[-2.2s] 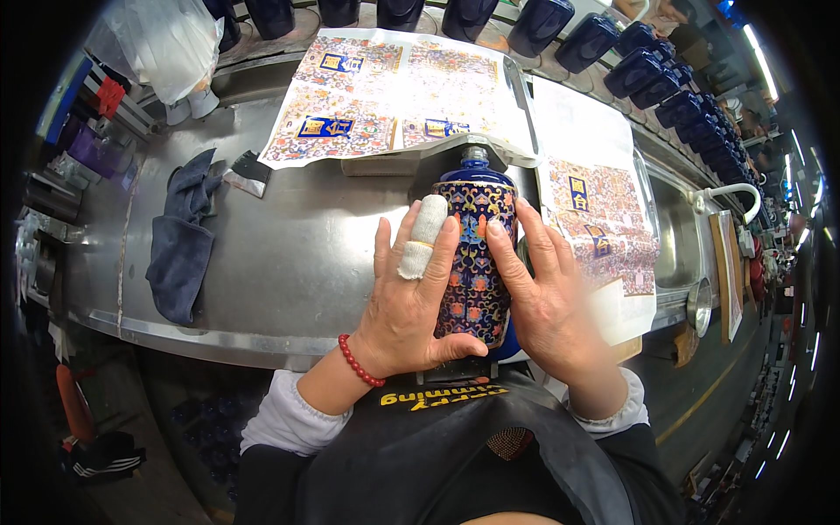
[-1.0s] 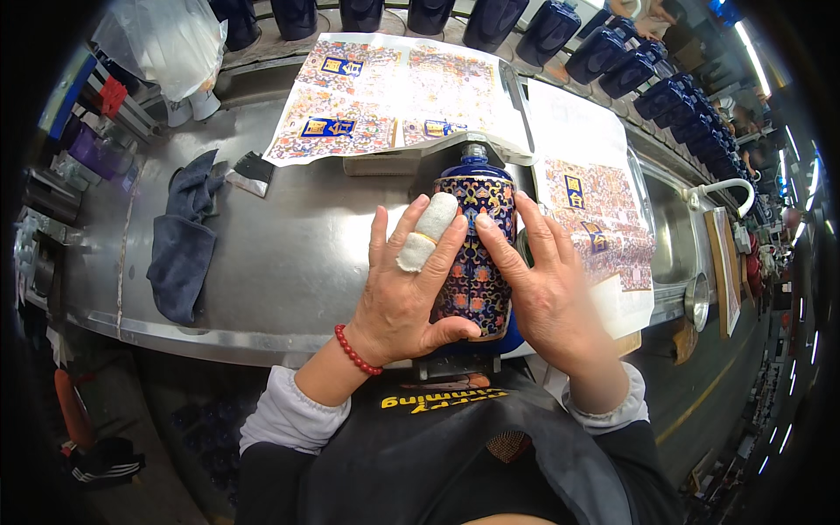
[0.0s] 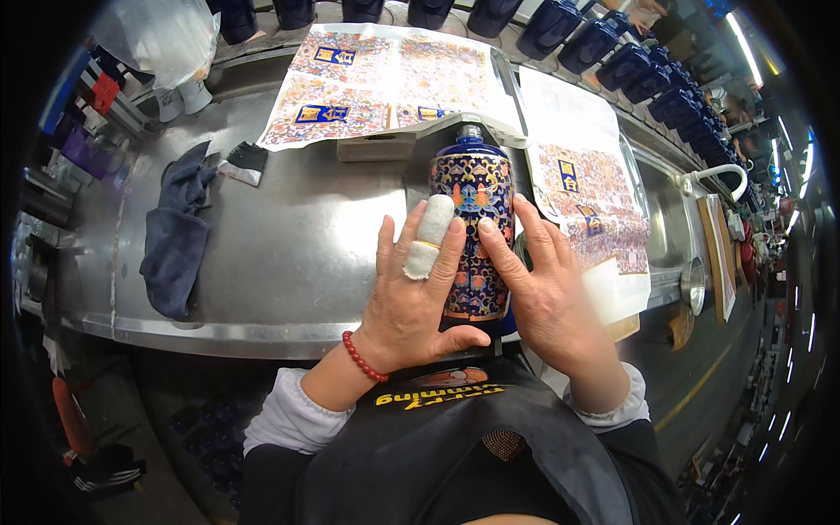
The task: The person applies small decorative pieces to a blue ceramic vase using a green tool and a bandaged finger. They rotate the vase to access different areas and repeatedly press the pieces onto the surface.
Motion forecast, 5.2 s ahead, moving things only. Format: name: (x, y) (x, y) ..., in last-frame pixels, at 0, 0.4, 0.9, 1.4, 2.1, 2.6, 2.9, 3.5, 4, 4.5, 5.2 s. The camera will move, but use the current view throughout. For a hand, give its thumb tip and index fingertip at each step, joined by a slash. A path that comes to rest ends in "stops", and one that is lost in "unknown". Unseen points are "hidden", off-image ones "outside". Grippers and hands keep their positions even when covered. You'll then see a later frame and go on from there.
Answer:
green scraper tool: (520, 247) (522, 238) (523, 221) (524, 214) (522, 218) (521, 207) (519, 201) (520, 197) (521, 197) (529, 191) (528, 196)
right hand: (509, 285)/(481, 224) (513, 276)/(496, 211) (525, 257)/(486, 197) (523, 246)/(484, 191) (503, 253)/(476, 196) (511, 240)/(483, 182) (510, 235)/(480, 179) (519, 229)/(481, 174) (508, 231)/(480, 176) (519, 224)/(492, 165) (515, 230)/(488, 171)

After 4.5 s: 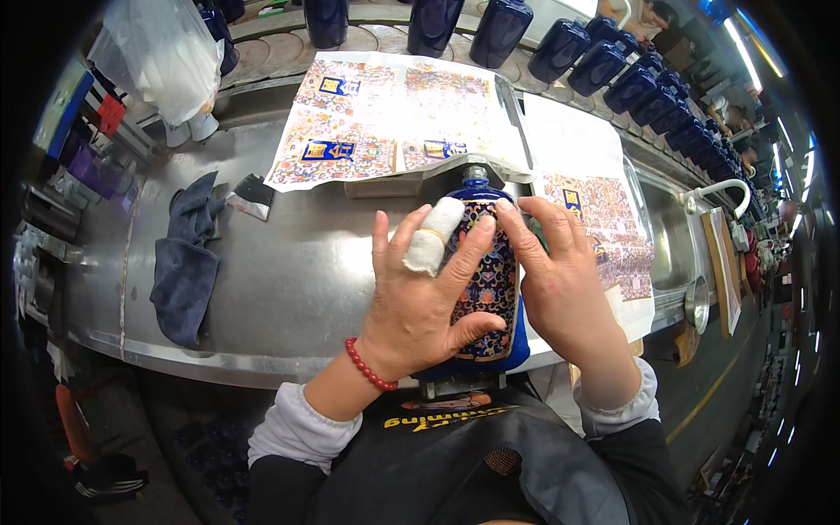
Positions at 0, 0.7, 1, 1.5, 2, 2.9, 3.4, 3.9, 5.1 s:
green scraper tool: (533, 232) (532, 237) (535, 239) (539, 230) (522, 257) (523, 259) (523, 274) (523, 274) (523, 300)
left hand: (506, 326)/(475, 222) (507, 319)/(455, 210) (508, 329)/(466, 221) (504, 333)/(464, 232) (480, 379)/(427, 269) (494, 369)/(454, 251) (496, 376)/(455, 260) (495, 375)/(457, 261) (495, 386)/(459, 288)
right hand: (522, 264)/(497, 208) (519, 269)/(492, 214) (523, 271)/(497, 215) (542, 247)/(536, 213) (520, 283)/(507, 266) (517, 283)/(495, 239) (514, 306)/(492, 263) (521, 301)/(491, 260) (513, 329)/(489, 288)

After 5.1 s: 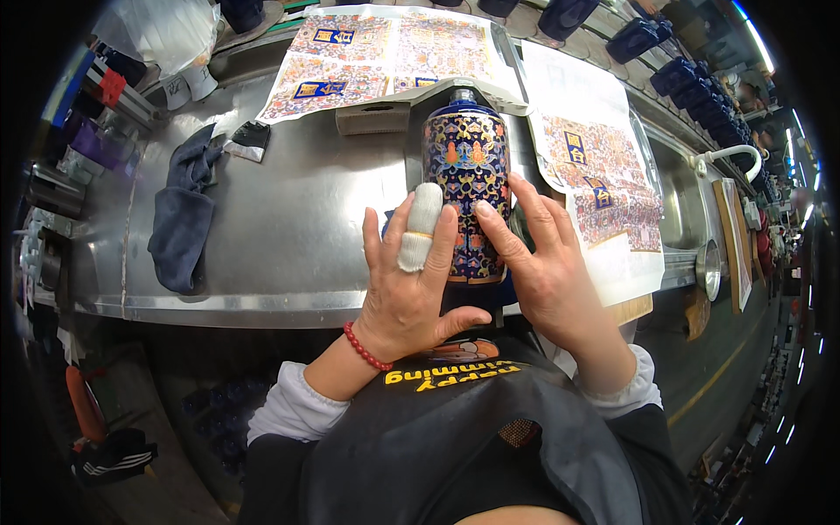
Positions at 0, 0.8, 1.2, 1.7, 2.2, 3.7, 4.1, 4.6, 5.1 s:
green scraper tool: (518, 226) (519, 255) (518, 248) (518, 255) (520, 273) (522, 265) stops
left hand: (491, 322)/(448, 210) (485, 343)/(457, 244) (488, 338)/(457, 239) (485, 336)/(450, 240) unknown
right hand: (509, 259)/(480, 210) (518, 283)/(480, 240) (509, 281)/(481, 235) (509, 287)/(483, 238) (507, 303)/(482, 261) (537, 271)/(524, 222) (538, 256)/(524, 220) (537, 250)/(527, 219) (534, 248)/(525, 220)

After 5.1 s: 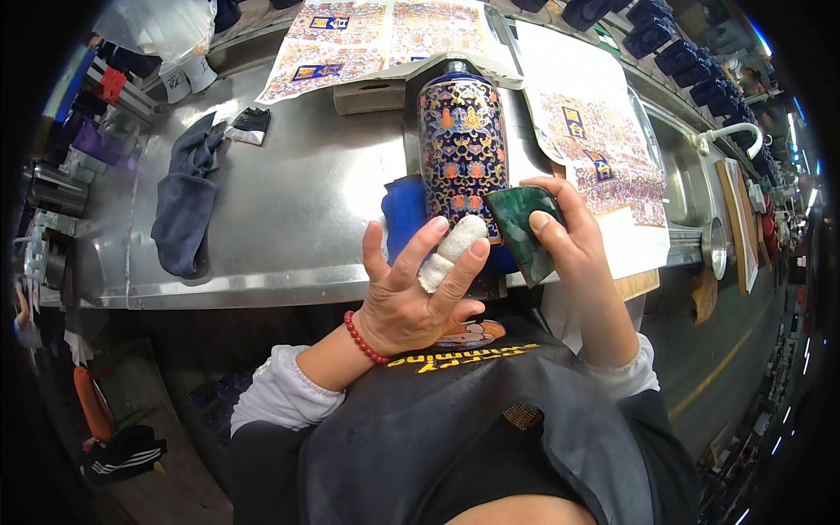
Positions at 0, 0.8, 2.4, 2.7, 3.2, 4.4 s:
green scraper tool: (522, 226) (520, 226) (520, 181) (518, 172) (518, 166) hidden
left hand: (487, 313)/(480, 243) (492, 304)/(453, 185) (482, 274)/(453, 182) (492, 276)/(474, 193) (487, 268)/(437, 158) (498, 284)/(487, 201)
right hand: (534, 214)/(524, 188) (533, 217)/(521, 189) (509, 216)/(477, 166) (507, 207)/(475, 156) (509, 200)/(475, 150) (526, 209)/(497, 151)

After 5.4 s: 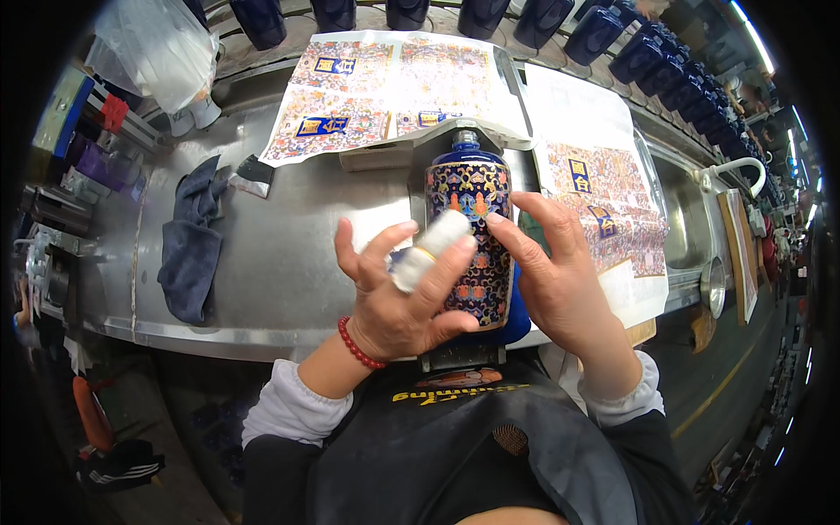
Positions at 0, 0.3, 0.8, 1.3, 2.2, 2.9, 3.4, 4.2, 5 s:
green scraper tool: (524, 234) (521, 229) (523, 219) (522, 211) (524, 199) (526, 190) (527, 182) (522, 271) (528, 268)
left hand: (483, 325)/(467, 245) (484, 318)/(455, 228) (486, 300)/(451, 210) (491, 296)/(450, 198) (492, 289)/(451, 191) (499, 316)/(486, 206) (471, 325)/(430, 247) (486, 339)/(451, 251) (478, 355)/(437, 288)
right hand: (519, 262)/(489, 221) (516, 259)/(485, 214) (513, 252)/(483, 207) (514, 241)/(485, 194) (512, 228)/(483, 179) (519, 230)/(507, 175) (510, 199)/(497, 171) (518, 264)/(506, 242) (533, 264)/(528, 247)

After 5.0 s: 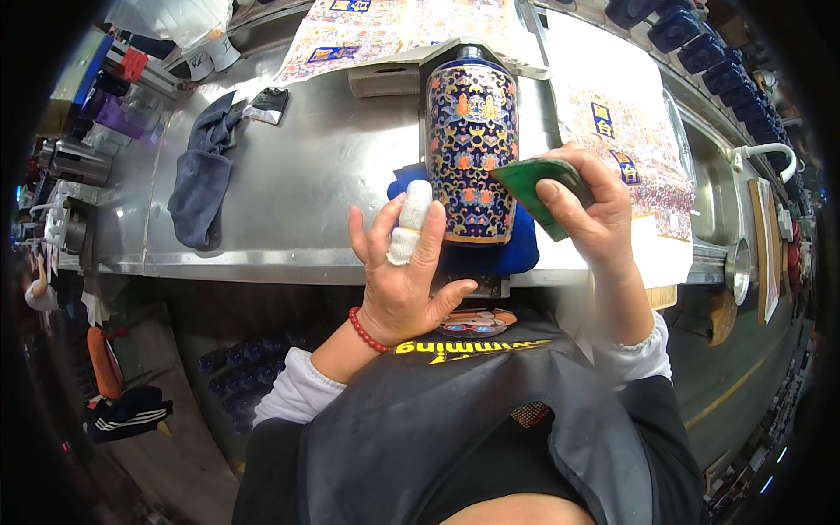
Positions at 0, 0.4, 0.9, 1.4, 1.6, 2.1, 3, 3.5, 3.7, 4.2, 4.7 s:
green scraper tool: (537, 189) (535, 189) (534, 189) (490, 273) (547, 236) (525, 225) stops
left hand: (478, 284)/(438, 204) (470, 282)/(456, 227) (477, 276)/(468, 218) (475, 251)/(432, 164) (472, 277)/(441, 205) (472, 289)/(461, 227) (422, 265)/(449, 261) (415, 268)/(428, 235) (421, 269)/(442, 247) (454, 276)/(470, 238) (461, 267)/(457, 200)
right hand: (541, 184)/(537, 167) (538, 181)/(537, 167) (532, 188)/(532, 165) (515, 283)/(508, 267) (540, 244)/(544, 223) (525, 217)/(527, 203) (521, 211)/(522, 200) stops

